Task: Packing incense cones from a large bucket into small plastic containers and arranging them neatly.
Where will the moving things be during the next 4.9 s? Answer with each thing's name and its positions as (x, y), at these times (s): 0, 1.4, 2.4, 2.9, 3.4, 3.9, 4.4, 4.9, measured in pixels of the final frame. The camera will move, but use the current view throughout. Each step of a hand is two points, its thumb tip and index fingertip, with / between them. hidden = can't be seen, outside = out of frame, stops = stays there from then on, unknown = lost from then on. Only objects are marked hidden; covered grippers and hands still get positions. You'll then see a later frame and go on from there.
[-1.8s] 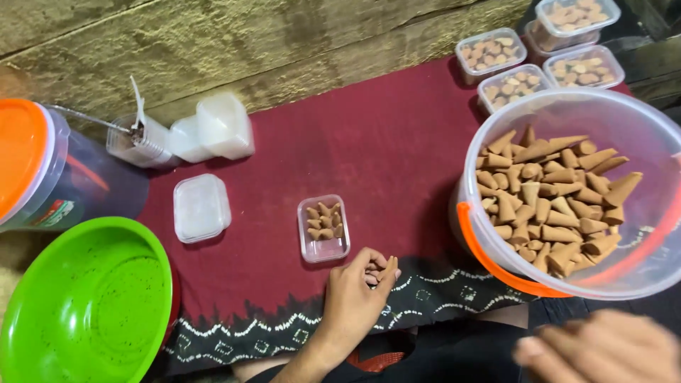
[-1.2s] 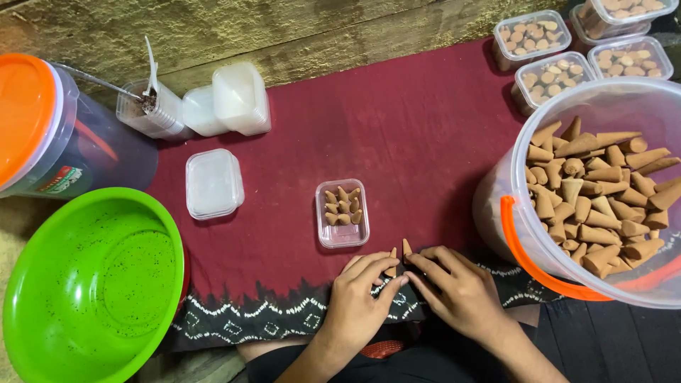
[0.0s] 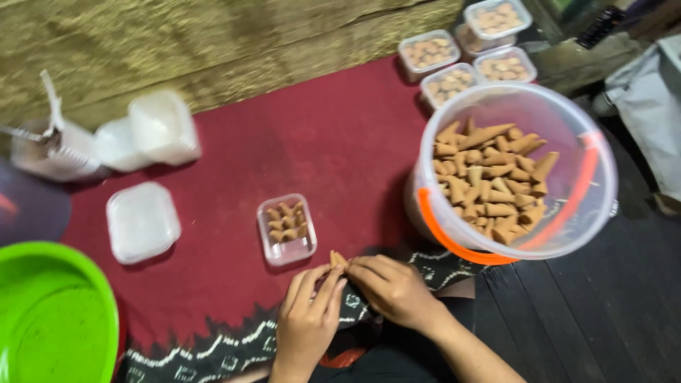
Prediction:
brown incense cone: hidden hidden hidden hidden hidden hidden (494, 183) (371, 268)
left hand: (341, 279)/(342, 266) (332, 276)/(329, 270) (337, 277)/(331, 270) (333, 277)/(327, 272) (330, 279)/(326, 275) stops
right hand: (353, 278)/(348, 267) (356, 275)/(347, 259) (358, 284)/(354, 271) (508, 145)/(512, 140) (464, 121)/(490, 126) (457, 127)/(475, 125) (502, 185)/(481, 186) (372, 269)/(366, 258)

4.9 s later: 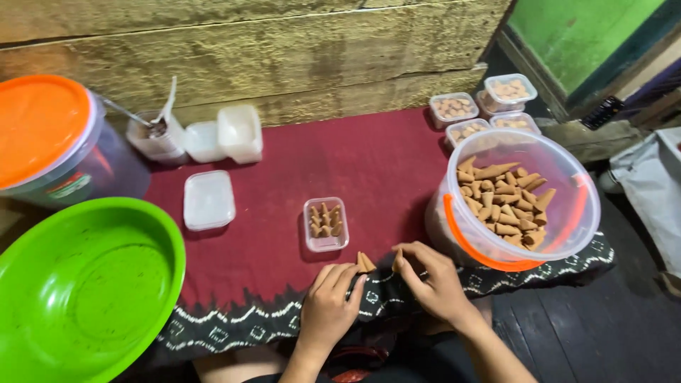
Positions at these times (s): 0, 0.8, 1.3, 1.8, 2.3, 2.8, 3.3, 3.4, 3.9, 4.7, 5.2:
brown incense cone: (397, 262) (372, 258) (372, 262) (371, 262) (370, 261) (367, 256) (370, 259) (371, 259) (374, 257) (369, 260) (370, 261)
left hand: (363, 275)/(359, 267) (363, 276)/(359, 265) (361, 271)/(360, 266) (362, 274)/(360, 266) (360, 272)/(358, 269) (361, 274)/(355, 267) (356, 272)/(350, 271) (358, 271)/(349, 267) (349, 267)/(346, 262) (355, 271)/(351, 266) (354, 272)/(352, 268)
right hand: (398, 261)/(394, 254) (375, 263)/(377, 258) (373, 277)/(372, 259) (373, 276)/(376, 265) (376, 268)/(373, 262) (371, 266)/(369, 258) (375, 268)/(375, 263) (376, 268)/(375, 263) (378, 266)/(379, 260) (375, 266)/(373, 268) (375, 267)/(375, 270)

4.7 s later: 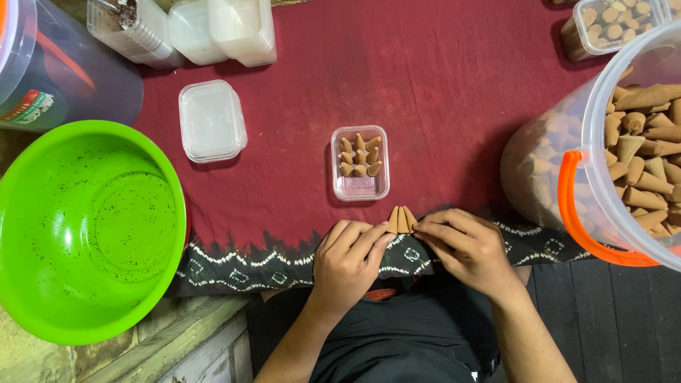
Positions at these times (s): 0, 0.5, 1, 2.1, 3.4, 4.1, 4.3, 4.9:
brown incense cone: (393, 221) (394, 221) (391, 222) (341, 226) (283, 176) stops
brown incense cone: (411, 219) (411, 220) (411, 221) (418, 235) (342, 183) stops
left hand: (390, 231)/(386, 224) (390, 231)/(388, 225) (393, 235)/(383, 224) (343, 237)/(340, 226) (287, 185)/(283, 170) stops
right hand: (418, 228)/(416, 231) (418, 228)/(418, 233) (417, 233)/(418, 227) (418, 244)/(420, 239) (348, 185)/(344, 181) (349, 183)/(346, 182) (351, 183)/(347, 182) (386, 185)/(381, 183)

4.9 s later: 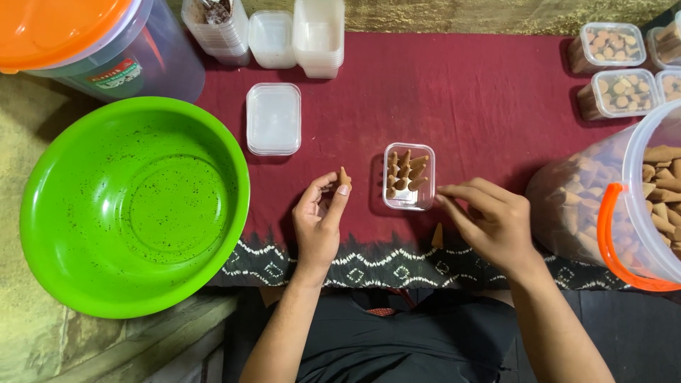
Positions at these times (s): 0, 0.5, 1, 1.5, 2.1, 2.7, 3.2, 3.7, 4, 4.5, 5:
brown incense cone: (344, 177) (350, 180) (358, 186) (412, 184) (416, 188) (409, 190) stops
left hand: (346, 186)/(342, 174) (355, 189)/(348, 176) (362, 191)/(357, 177) (415, 189)/(418, 174) (422, 187)/(420, 182) (413, 194)/(414, 188) (412, 197)/(415, 187) (434, 233)/(432, 228) (455, 247)/(436, 241) (449, 238)/(440, 229) (440, 230)/(439, 220)
right hand: (438, 197)/(436, 193) (469, 207)/(468, 197) (473, 204)/(473, 192) (473, 205)/(472, 195) (474, 205)/(474, 196) (474, 206)/(473, 196) (474, 206)/(474, 196) (474, 206)/(474, 197) (475, 206)/(474, 196) (476, 209)/(474, 198) (479, 221)/(474, 211)

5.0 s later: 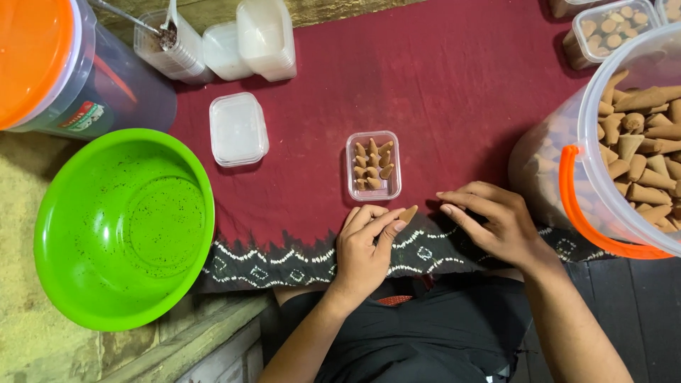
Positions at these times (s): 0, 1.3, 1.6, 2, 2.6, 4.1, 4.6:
brown incense cone: (406, 216) (391, 215) (391, 215) (390, 220) (393, 236) stops
left hand: (403, 218)/(403, 208) (384, 222)/(377, 210) (380, 221)/(376, 210) (381, 227)/(370, 207) (371, 239)/(376, 228) (378, 242)/(376, 232) (373, 231)/(379, 231)
right hand: (444, 203)/(436, 194) (398, 212)/(393, 207) (401, 214)/(395, 210) (399, 220)/(395, 216) (400, 242)/(404, 238) (392, 237)/(389, 228) (394, 235)/(390, 227)

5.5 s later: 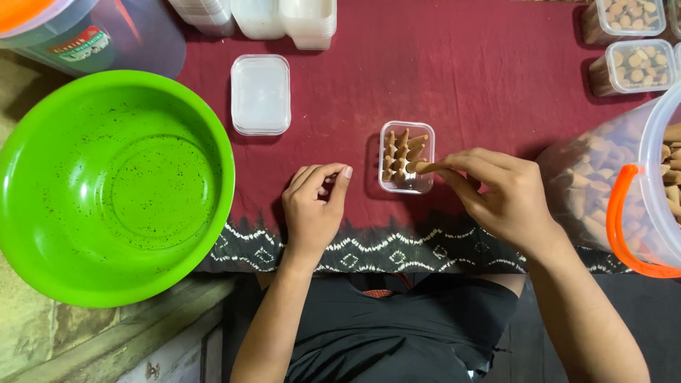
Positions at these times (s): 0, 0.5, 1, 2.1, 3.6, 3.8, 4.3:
brown incense cone: (425, 167) (413, 171) (410, 174) (412, 175) hidden hidden hidden
right hand: (435, 167)/(429, 168) (428, 173)/(422, 176) (425, 173)/(419, 176) (423, 177)/(427, 185) (410, 176)/(409, 175) (408, 176)/(411, 175) (409, 174)/(414, 171)

